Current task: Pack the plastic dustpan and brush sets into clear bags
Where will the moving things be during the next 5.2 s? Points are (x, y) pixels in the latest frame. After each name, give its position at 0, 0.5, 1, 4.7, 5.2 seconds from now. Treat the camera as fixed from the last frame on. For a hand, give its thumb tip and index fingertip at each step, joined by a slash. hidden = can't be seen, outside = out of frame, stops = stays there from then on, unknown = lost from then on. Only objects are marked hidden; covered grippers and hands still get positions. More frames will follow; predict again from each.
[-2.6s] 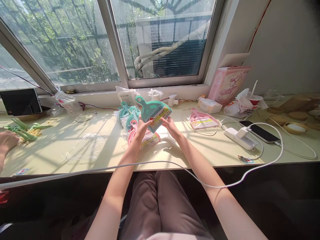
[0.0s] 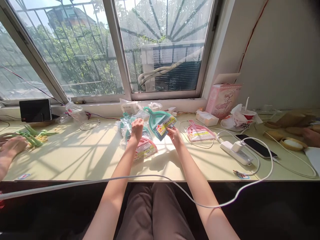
teal dustpan and brush set: (160, 123) (158, 129) (158, 130) (158, 122) (162, 121)
clear plastic bag: (133, 122) (135, 123) (147, 125) (155, 114) (161, 116)
left hand: (140, 126)/(144, 122) (138, 130)/(141, 119) (148, 134)/(154, 124) (147, 126)/(145, 121) (160, 129)/(152, 120)

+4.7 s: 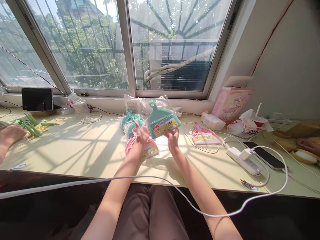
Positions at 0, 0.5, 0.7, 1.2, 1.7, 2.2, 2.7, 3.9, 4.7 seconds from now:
teal dustpan and brush set: (162, 121) (167, 120) (171, 121) (173, 124) (177, 120) (176, 120) (177, 123) (172, 128) (179, 123)
clear plastic bag: (161, 112) (166, 114) (169, 116) (171, 118) (177, 114) (176, 115) (176, 116) (172, 121) (180, 118)
left hand: (151, 124)/(149, 119) (164, 129)/(156, 119) unknown
right hand: (165, 129)/(169, 124) (174, 127)/(175, 127) (178, 127)/(178, 127) (182, 125)/(182, 126) stops

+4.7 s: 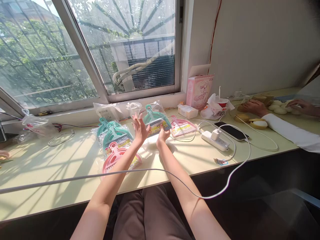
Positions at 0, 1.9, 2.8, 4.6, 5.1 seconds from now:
teal dustpan and brush set: (155, 121) (161, 120) (155, 121) (136, 130) (149, 121)
clear plastic bag: (154, 117) (160, 116) (154, 120) (136, 129) (149, 120)
right hand: (162, 124)/(163, 125) (166, 122)/(167, 123) (163, 123)/(164, 123) (143, 127)/(145, 127) (155, 123)/(154, 123)

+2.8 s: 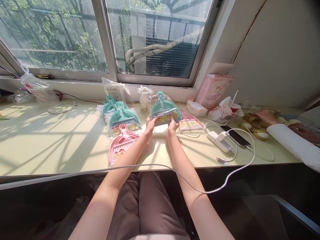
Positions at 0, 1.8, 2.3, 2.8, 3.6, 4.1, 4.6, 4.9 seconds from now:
teal dustpan and brush set: (165, 111) (146, 115) (161, 109) (160, 111) stops
clear plastic bag: (165, 109) (146, 114) (161, 108) (160, 110) stops
right hand: (173, 114)/(174, 114) (154, 113)/(155, 113) (166, 112)/(164, 112) (167, 116)/(168, 116) (165, 117)/(167, 119) (163, 116)/(165, 117) (161, 119)/(165, 116) (159, 118)/(165, 115)

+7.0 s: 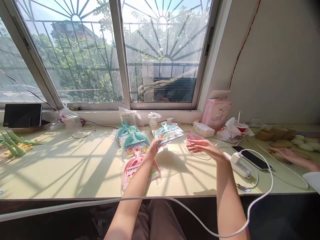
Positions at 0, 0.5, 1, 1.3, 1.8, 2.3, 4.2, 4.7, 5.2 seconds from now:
teal dustpan and brush set: (168, 133) (171, 136) (172, 142) (173, 140) (174, 138) (172, 134) (142, 156) (137, 141) (135, 132)
clear plastic bag: (168, 132) (171, 136) (172, 142) (173, 139) (174, 137) (172, 134) (142, 155) (137, 140) (135, 131)
bagged pink dustpan and brush set: (137, 167) (137, 167) (137, 167) (137, 167) (137, 167) (137, 167) (145, 147) (138, 136) (136, 128)
left hand: (164, 140)/(161, 138) (165, 143)/(163, 140) (165, 143)/(164, 138) (169, 146)/(167, 139) (171, 141)/(163, 132) (165, 137)/(161, 131) (137, 178)/(130, 157) (133, 153)/(122, 141) (132, 144)/(124, 132)
right hand: (191, 145)/(186, 139) (180, 141)/(178, 137) (180, 139)/(182, 143) (182, 138)/(183, 138) (183, 141)/(184, 138) (182, 140)/(181, 139) (154, 160)/(156, 149) (146, 146)/(146, 139) (145, 137)/(145, 130)

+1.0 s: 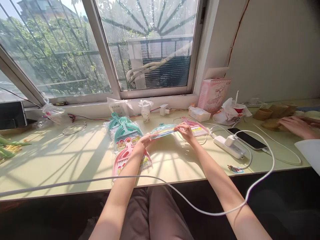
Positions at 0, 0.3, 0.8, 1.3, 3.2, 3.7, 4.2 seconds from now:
teal dustpan and brush set: (164, 131) (166, 128) (167, 126) (165, 122) (132, 148) (128, 132) (127, 123)
clear plastic bag: (164, 131) (166, 127) (167, 125) (165, 122) (132, 147) (128, 131) (126, 123)
bagged pink dustpan and brush set: (128, 157) (128, 157) (128, 157) (128, 157) (134, 139) (129, 127) (127, 119)
left hand: (157, 132)/(156, 127) (161, 135)/(160, 127) (162, 130)/(155, 121) (157, 126)/(153, 120) (128, 170)/(119, 150) (125, 145)/(113, 134) (124, 136)/(115, 124)
right hand: (172, 127)/(174, 131) (174, 126)/(176, 125) (176, 128)/(177, 125) (174, 128)/(173, 126) (146, 151)/(148, 139) (138, 137)/(139, 130) (137, 127)/(137, 121)

